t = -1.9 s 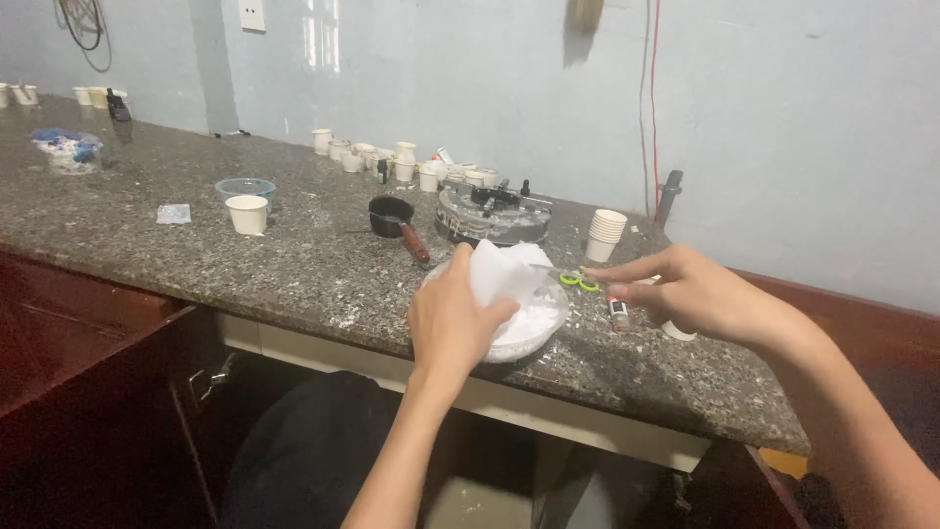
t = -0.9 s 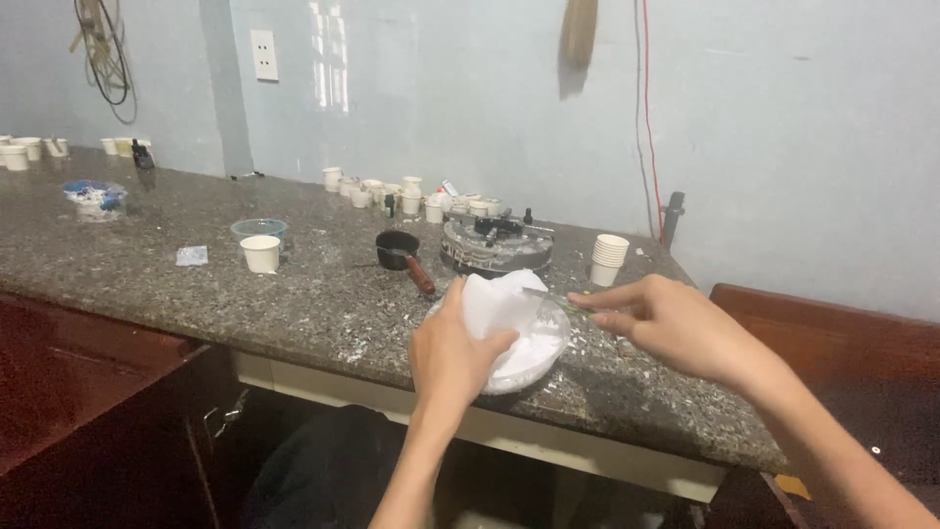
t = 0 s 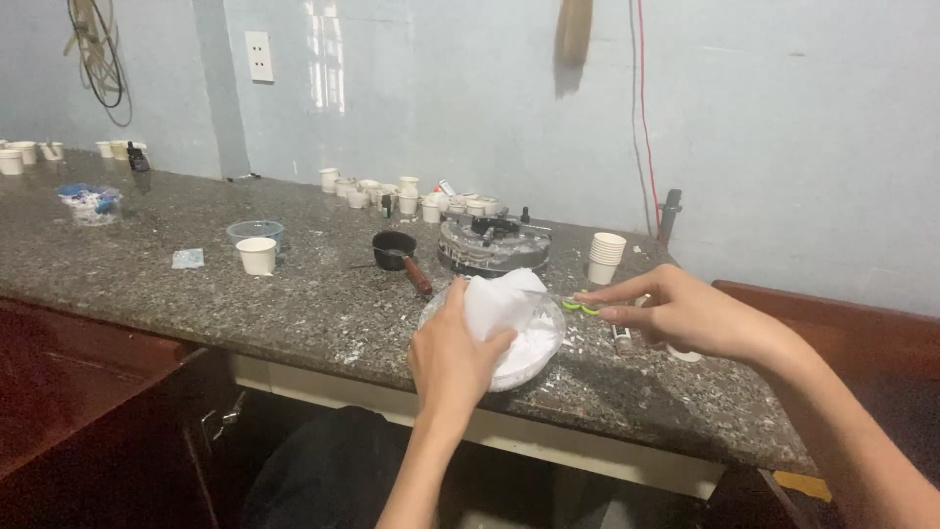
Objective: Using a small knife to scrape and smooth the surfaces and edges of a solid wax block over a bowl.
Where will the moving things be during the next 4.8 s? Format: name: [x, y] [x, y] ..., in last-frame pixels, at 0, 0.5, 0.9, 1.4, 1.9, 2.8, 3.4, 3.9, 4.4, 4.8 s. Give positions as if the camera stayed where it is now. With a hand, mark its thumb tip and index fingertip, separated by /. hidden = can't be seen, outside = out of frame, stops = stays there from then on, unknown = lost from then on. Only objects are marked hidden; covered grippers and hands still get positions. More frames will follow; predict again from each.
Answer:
small knife with yellow handle: [579, 301] [569, 302] [560, 305] [547, 293] [565, 289] [613, 289] [548, 303] stops
left hand: [513, 332]/[458, 277] [508, 334]/[460, 286] [504, 334]/[452, 286] [523, 340]/[487, 299] [523, 339]/[476, 294] [517, 334]/[461, 281] [519, 343]/[476, 304] [519, 342]/[474, 292] stops
right hand: [598, 315]/[570, 306] [587, 313]/[575, 305] [576, 321]/[565, 307] [559, 319]/[549, 304] [577, 301]/[567, 288] [616, 305]/[602, 283] [550, 311]/[547, 289] stops

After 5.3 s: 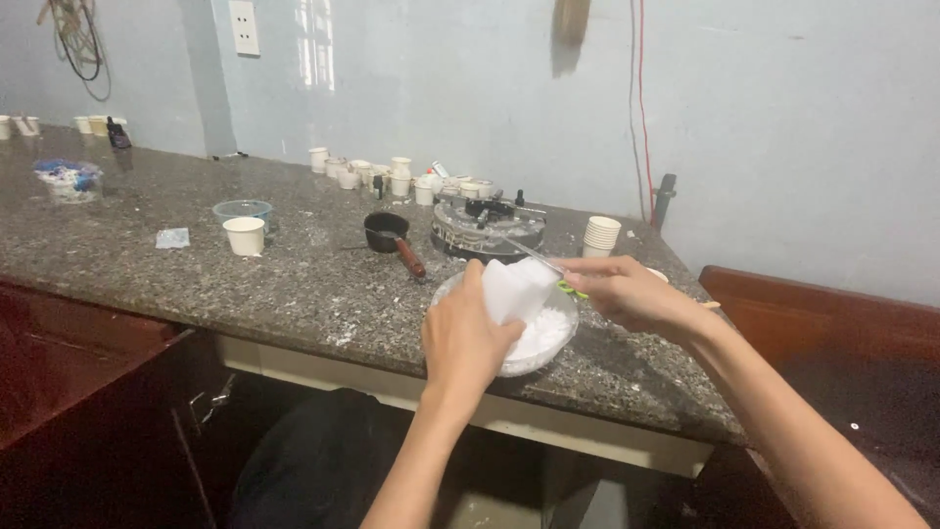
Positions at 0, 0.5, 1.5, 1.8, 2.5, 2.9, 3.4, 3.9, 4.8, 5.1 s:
white wax block: [514, 292] [514, 289] [513, 261] [477, 265] [469, 262] [476, 269] [479, 269] [476, 270] [485, 287] [485, 292]
small knife with yellow handle: [567, 276] [621, 233] [600, 270] [579, 267] [532, 280] [536, 291] [538, 287] [535, 285] [537, 292] [538, 293]
left hand: [516, 327]/[479, 273] [517, 323]/[473, 272] [478, 289]/[515, 240] [430, 279]/[484, 248] [454, 292]/[470, 239] [470, 299]/[476, 243] [481, 300]/[482, 241] [484, 299]/[477, 244] [482, 313]/[487, 257] [484, 319]/[489, 261]
right hand: [566, 278]/[550, 268] [612, 232]/[598, 233] [599, 260]/[579, 261] [576, 251]/[555, 272] [539, 285]/[527, 257] [541, 283]/[523, 250] [538, 283]/[528, 249] [539, 285]/[524, 254] [535, 288]/[520, 262] [537, 285]/[519, 263]

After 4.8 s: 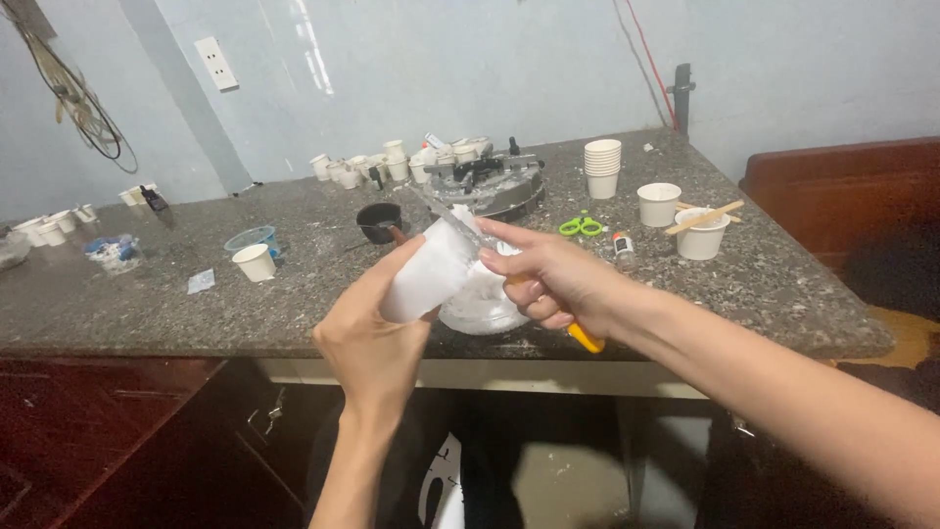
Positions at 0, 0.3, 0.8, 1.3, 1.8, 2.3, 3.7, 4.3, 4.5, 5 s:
white wax block: [432, 266] [433, 272] [414, 265] [418, 273] [411, 267] [405, 262] [418, 261] [389, 254] [370, 253] [317, 280]
small knife with yellow handle: [495, 256] [497, 256] [500, 256] [510, 252] [500, 249] [477, 270] [496, 253] [499, 253] [499, 248] [526, 253]
left hand: [442, 292]/[419, 237] [445, 297]/[423, 240] [434, 296]/[404, 234] [425, 303]/[408, 244] [419, 296]/[396, 238] [419, 291]/[387, 235] [442, 287]/[403, 235] [421, 278]/[373, 227] [404, 276]/[343, 228] [350, 267]/[285, 260]
right hand: [482, 254]/[478, 227] [484, 251]/[478, 228] [488, 252]/[483, 231] [495, 247]/[491, 236] [482, 237]/[479, 240] [459, 262]/[458, 236] [481, 250]/[476, 223] [481, 250]/[478, 234] [484, 246]/[486, 239] [479, 285]/[491, 239]

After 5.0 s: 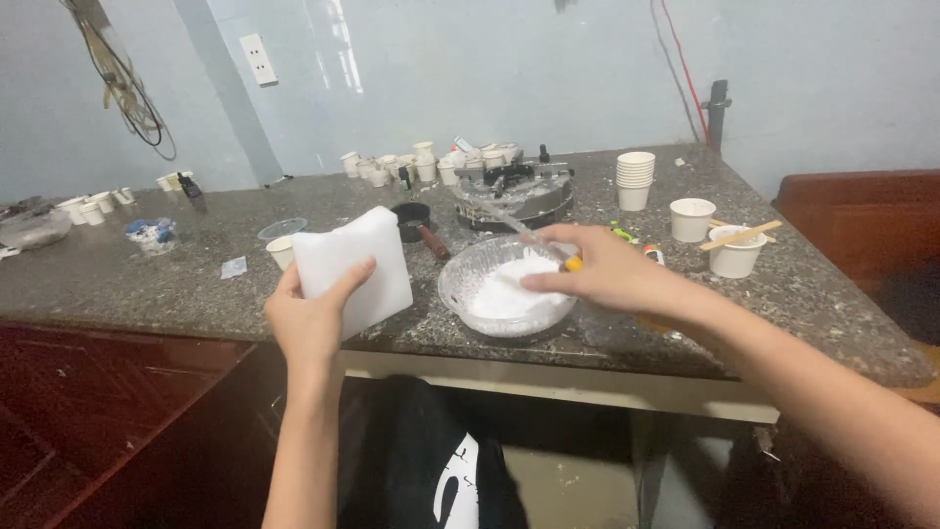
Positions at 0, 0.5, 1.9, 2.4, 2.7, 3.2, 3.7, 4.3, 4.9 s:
white wax block: [354, 272] [309, 285] [406, 246] [402, 269] [399, 275] [388, 254] [390, 266] [389, 270] [383, 268]
small knife with yellow handle: [561, 257] [565, 258] [621, 205] [598, 228] [585, 216] [572, 261] [601, 273] [592, 290] [587, 294]
clear bowl of wax shavings: [508, 287] [487, 286] [525, 229] [490, 234] [465, 229] [465, 238] [466, 258] [453, 250] [441, 248]
left hand: [388, 261]/[324, 250] [295, 269]/[286, 282] [407, 256]/[383, 264] [403, 279]/[384, 268] [395, 293]/[373, 270] [385, 276]/[345, 244] [386, 283]/[359, 259] [375, 289]/[350, 265] [384, 282]/[340, 249]
right hand: [515, 286]/[525, 242] [523, 277]/[536, 243] [600, 225]/[610, 186] [572, 225]/[585, 218] [561, 220]/[566, 217] [557, 256]/[589, 293] [572, 262]/[588, 291] [559, 268]/[561, 283] [555, 272]/[554, 283]

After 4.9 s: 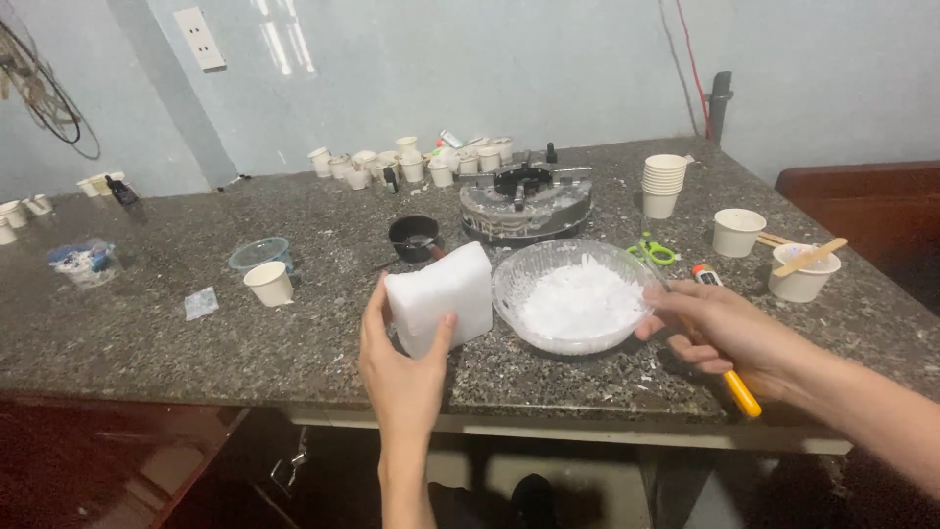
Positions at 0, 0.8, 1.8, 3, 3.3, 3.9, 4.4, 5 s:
white wax block: [441, 300] [436, 299] [390, 301] [436, 313] [418, 311] [412, 313] [416, 313] [407, 315]
small knife with yellow handle: [686, 320] [679, 316] [512, 317] [637, 261] [531, 284] [451, 300] [461, 294] [459, 293]
clear bowl of wax shavings: [577, 297] [574, 297] [599, 259] stops
left hand: [447, 318]/[382, 278] [440, 317]/[376, 284] [403, 323]/[356, 302] [417, 329]/[378, 283] [395, 332]/[359, 289] [411, 334]/[379, 300] [411, 333]/[386, 310] [405, 333]/[375, 307]
right hand: [646, 296]/[637, 306] [641, 304]/[640, 311] [477, 323]/[489, 282] [639, 280]/[613, 293] [533, 307]/[518, 292] [443, 314]/[463, 281] [461, 307]/[457, 275] [454, 303]/[457, 274]

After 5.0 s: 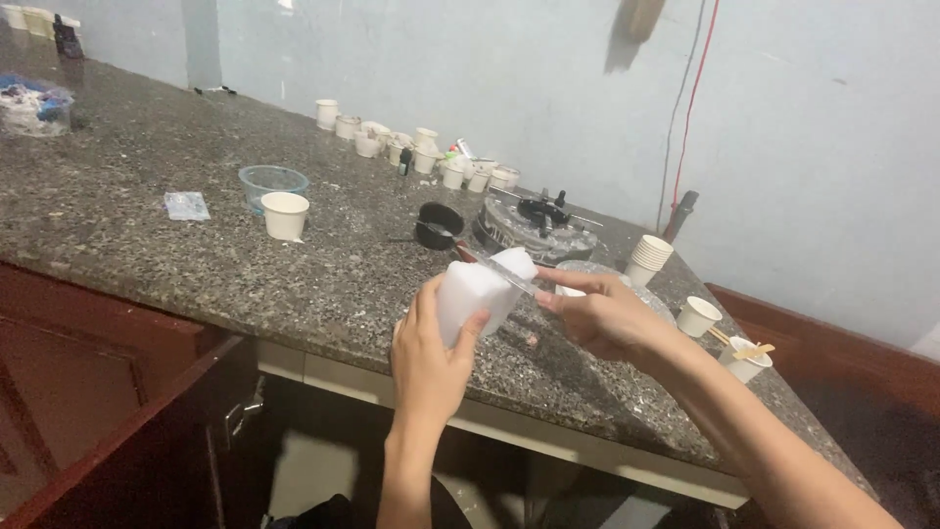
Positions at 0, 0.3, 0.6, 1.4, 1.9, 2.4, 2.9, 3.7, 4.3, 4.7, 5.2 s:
small knife with yellow handle: [533, 291] [533, 289] [536, 288] [574, 320] [563, 319] [554, 314] [525, 317] [522, 322] [523, 308] [511, 336] [508, 354]
left hand: [484, 310]/[444, 278] [482, 310]/[445, 277] [480, 310]/[445, 276] [518, 291]/[511, 257] [506, 240]/[472, 278] [492, 233]/[476, 277] [489, 239]/[472, 278] [488, 247]/[473, 278] stops
right hand: [537, 298]/[526, 273] [539, 296]/[527, 276] [542, 295]/[532, 275] [568, 329]/[549, 356] [579, 324]/[551, 358] [563, 324]/[541, 359] [535, 324]/[515, 350] [529, 328]/[510, 354] [523, 315]/[503, 342] [509, 352]/[492, 377] [509, 359]/[489, 398]

